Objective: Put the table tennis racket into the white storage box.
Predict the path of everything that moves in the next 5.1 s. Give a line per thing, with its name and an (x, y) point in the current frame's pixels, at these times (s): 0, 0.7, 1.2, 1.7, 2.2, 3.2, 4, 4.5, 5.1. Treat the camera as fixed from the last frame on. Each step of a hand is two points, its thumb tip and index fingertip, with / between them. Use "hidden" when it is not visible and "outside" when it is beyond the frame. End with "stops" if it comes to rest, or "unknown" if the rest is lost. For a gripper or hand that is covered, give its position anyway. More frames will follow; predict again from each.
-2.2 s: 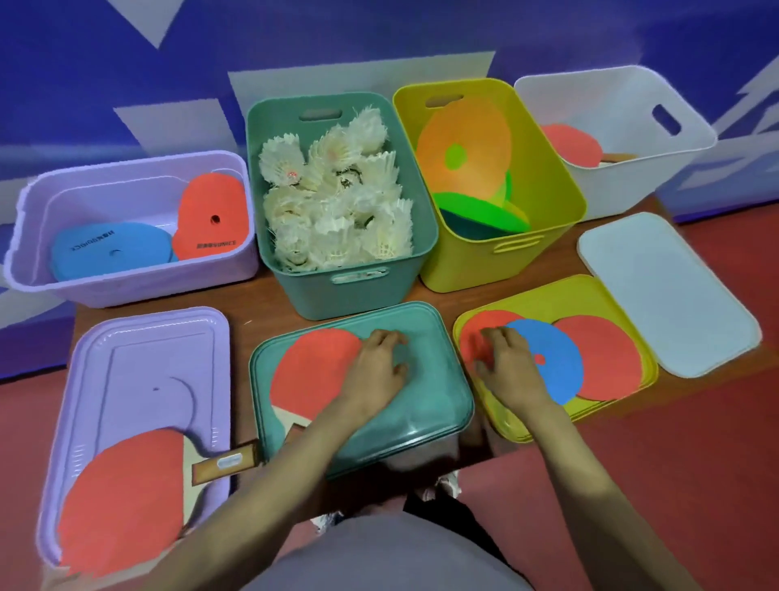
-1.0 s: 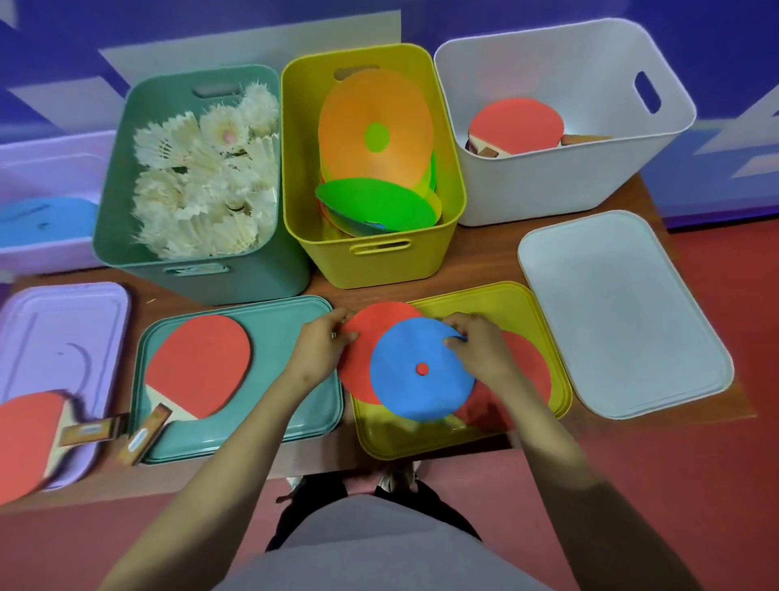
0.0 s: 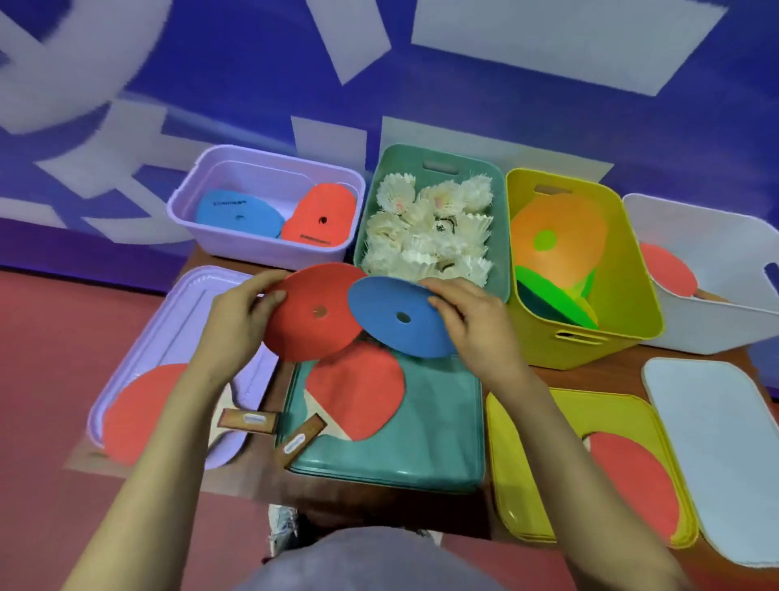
red flat marker disc: (318, 311) (219, 170) (241, 209) (226, 203) (246, 216) (248, 221) (244, 219) (222, 144) (272, 188)
blue flat marker disc: (403, 317) (284, 174) (304, 220) (299, 218) (312, 225) (312, 231) (309, 234) (274, 200) (237, 223)
left hand: (280, 292)/(296, 281) (187, 172)/(202, 152) (210, 196)/(219, 183) (240, 224)/(247, 205) (244, 213)/(231, 205) (228, 197)/(243, 181) (221, 195)/(242, 181) (187, 141)/(199, 113) (234, 171)/(248, 153)
right hand: (438, 299)/(422, 282) (312, 157)/(308, 143) (329, 195)/(324, 187) (307, 210)/(312, 185) (317, 216)/(332, 191) (315, 229)/(331, 190) (322, 228)/(340, 200) (310, 180)/(307, 173) (301, 177)/(310, 155)

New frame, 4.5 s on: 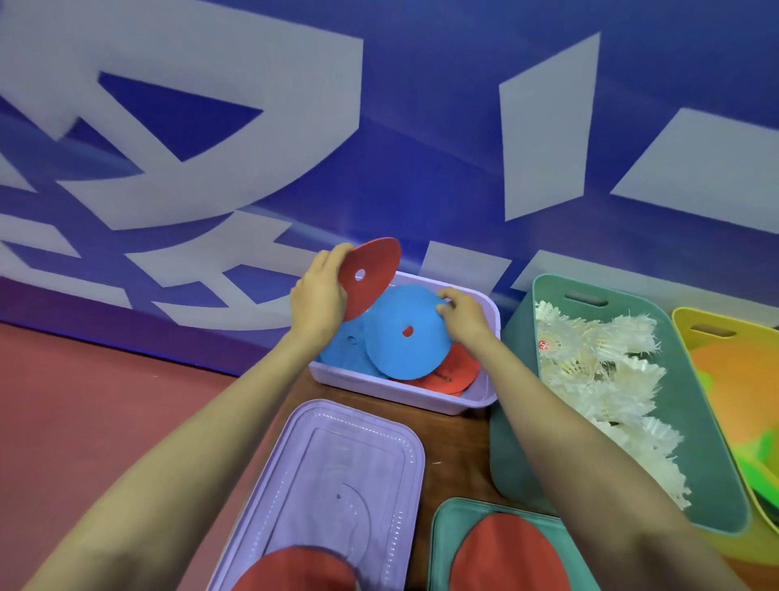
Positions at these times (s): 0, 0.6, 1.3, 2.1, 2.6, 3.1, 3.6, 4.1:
red flat marker disc: (364, 275) (399, 314) (442, 335) (443, 346) stops
blue flat marker disc: (407, 331) (364, 357) (373, 353) (359, 335) stops
red and black table tennis racket: (296, 571) (296, 571) (296, 571) (296, 571) (296, 571) (305, 571) (423, 487) outside
red and black table tennis racket: (508, 557) (508, 557) (508, 557) (508, 557) (508, 557) (504, 589) outside outside
left hand: (332, 276)/(348, 245) (366, 300)/(382, 278) (375, 342)/(373, 325) (401, 384)/(404, 365) outside outside/(445, 585) outside/(512, 586) outside
right hand: (444, 308)/(436, 297) (438, 308)/(445, 280) (475, 321)/(475, 309) (455, 377)/(457, 348) outside outside outside outside

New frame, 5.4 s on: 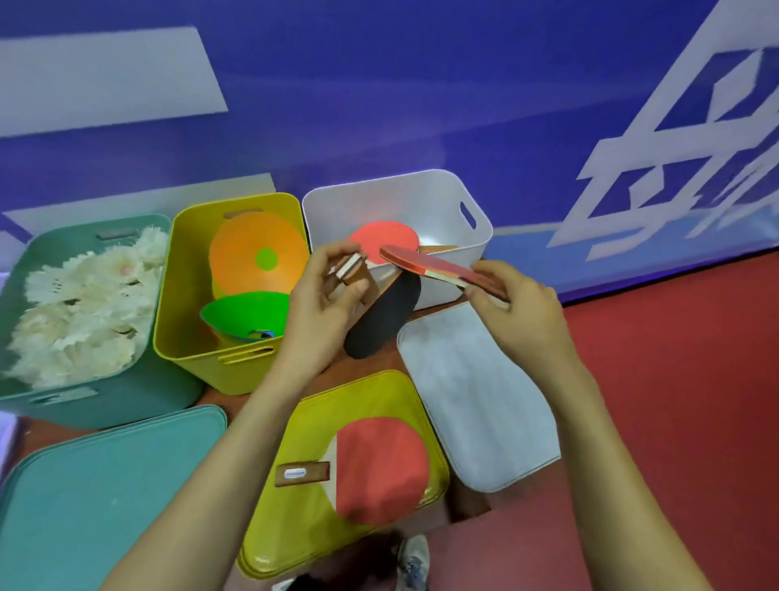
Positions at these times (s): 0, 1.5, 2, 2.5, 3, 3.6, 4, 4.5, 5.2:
red and black table tennis racket: (379, 307) (339, 172) (379, 207) (380, 228) (371, 242) stops
red and black table tennis racket: (428, 267) (403, 213) (383, 251) (388, 254) (422, 245) (422, 245) (422, 245) hidden hidden
red and black table tennis racket: (372, 470) (372, 470) (372, 470) (372, 470) (372, 470) (372, 467) (370, 436) (384, 267) (380, 185)
left hand: (362, 285)/(359, 249) (291, 171)/(268, 166) (339, 212)/(323, 214) (354, 242)/(334, 236) (374, 287)/(375, 259) (321, 474)/(321, 461) (314, 450)/(314, 435) (355, 326)/(339, 289) (376, 213)/(367, 211)
right hand: (471, 286)/(469, 266) (431, 222)/(425, 213) (430, 234)/(436, 226) (418, 239)/(412, 234) (399, 270)/(394, 251) (401, 453)/(399, 412) (395, 407)/(395, 384) (407, 274)/(447, 228) (406, 195)/(414, 184)

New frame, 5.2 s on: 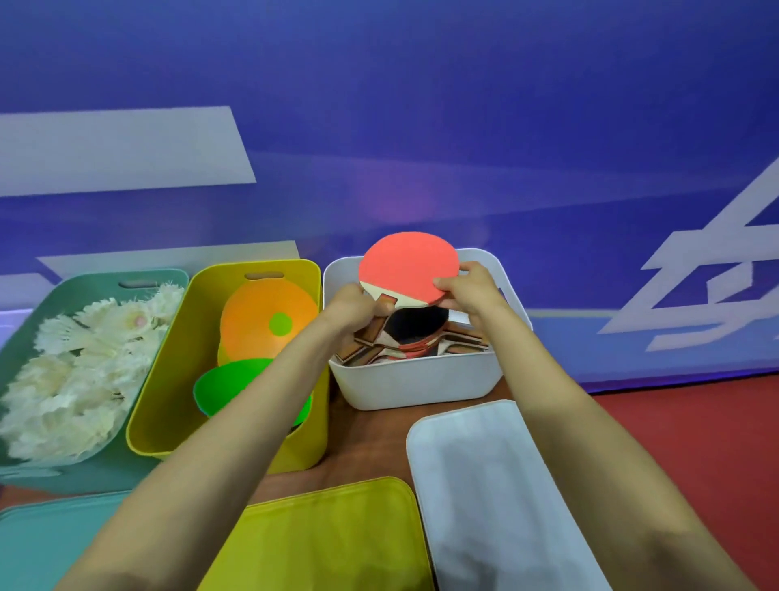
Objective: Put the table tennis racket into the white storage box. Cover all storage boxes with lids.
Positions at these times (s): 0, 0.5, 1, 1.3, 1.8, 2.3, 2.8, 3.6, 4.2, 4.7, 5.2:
red and black table tennis racket: (405, 271) (408, 289) (416, 309) (415, 312) (417, 314) (417, 314) (417, 314) (417, 314) (417, 314) hidden hidden
white box lid: (499, 500) (499, 500) (499, 500) (499, 500) (499, 500) (504, 523) (505, 525) (465, 474) (456, 378) (439, 312) (424, 304)
left hand: (395, 304)/(386, 302) (386, 299)/(380, 297) (403, 327)/(383, 316) (402, 341)/(401, 337) (428, 439)/(428, 406) (415, 454)/(394, 445) (419, 434)/(406, 407) (361, 378)/(360, 388) (349, 351)/(348, 339) (342, 286)/(329, 285) (360, 280)/(341, 267)
right hand: (434, 284)/(446, 269) (442, 270)/(437, 258) (457, 320)/(452, 315) (454, 323)/(449, 314) (480, 425)/(485, 386) (476, 533)/(489, 482) (479, 502)/(493, 468) (447, 518)/(428, 467) (499, 339)/(482, 314) (530, 291)/(536, 287) (503, 294)/(509, 290)

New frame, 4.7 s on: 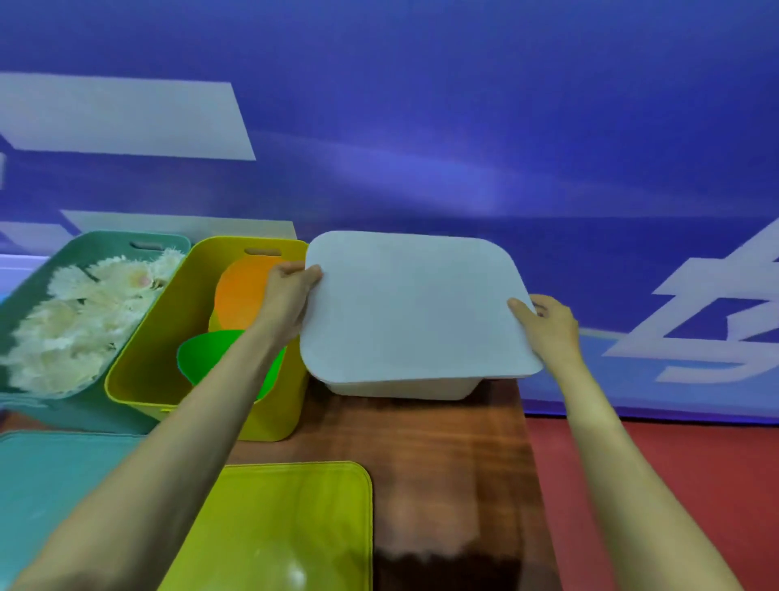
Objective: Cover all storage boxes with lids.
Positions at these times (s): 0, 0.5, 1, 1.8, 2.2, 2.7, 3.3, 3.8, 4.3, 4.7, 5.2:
white box lid: (416, 308) (407, 300) (427, 322) (421, 318) stops
yellow box lid: (274, 529) (274, 529) (274, 529) (274, 529) (274, 529) (274, 529) (274, 529) (274, 529) (274, 529) (289, 540) (307, 497)
left hand: (322, 270)/(313, 268) (345, 267)/(331, 252) (356, 293)/(338, 276) (353, 279)/(332, 265) (352, 284)/(330, 265) (350, 290)/(337, 277) (371, 299)/(359, 277) (383, 317)/(369, 297) (219, 499)/(236, 476) (259, 574)/(258, 522) outside
right hand: (511, 299)/(522, 297) (489, 299)/(497, 296) (504, 311)/(505, 299) (509, 319)/(506, 310) (514, 323)/(506, 310) (514, 328)/(507, 310) (464, 303)/(479, 277) (443, 313)/(461, 293) (320, 506)/(325, 471) (378, 531)/(382, 513) (383, 459)/(392, 439)

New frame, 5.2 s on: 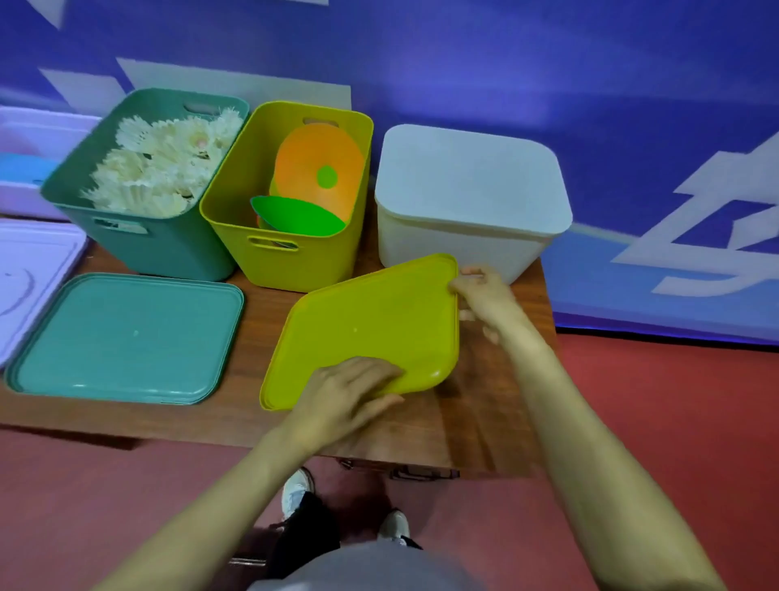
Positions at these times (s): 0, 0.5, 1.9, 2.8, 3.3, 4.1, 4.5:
yellow box lid: (365, 333) (327, 249) (324, 211) (318, 208) (318, 208) (316, 203) (320, 210)
left hand: (403, 396)/(403, 370) (247, 222)/(250, 207) (256, 169)/(232, 147) (241, 167)/(230, 146) (229, 177)/(224, 155) (212, 177)/(225, 154) (235, 197)/(228, 176)
right hand: (448, 279)/(454, 268) (379, 265)/(403, 247) (344, 201)/(358, 187) (344, 197)/(370, 185) (347, 203)/(367, 185) (358, 200)/(371, 181) (352, 220)/(363, 196)

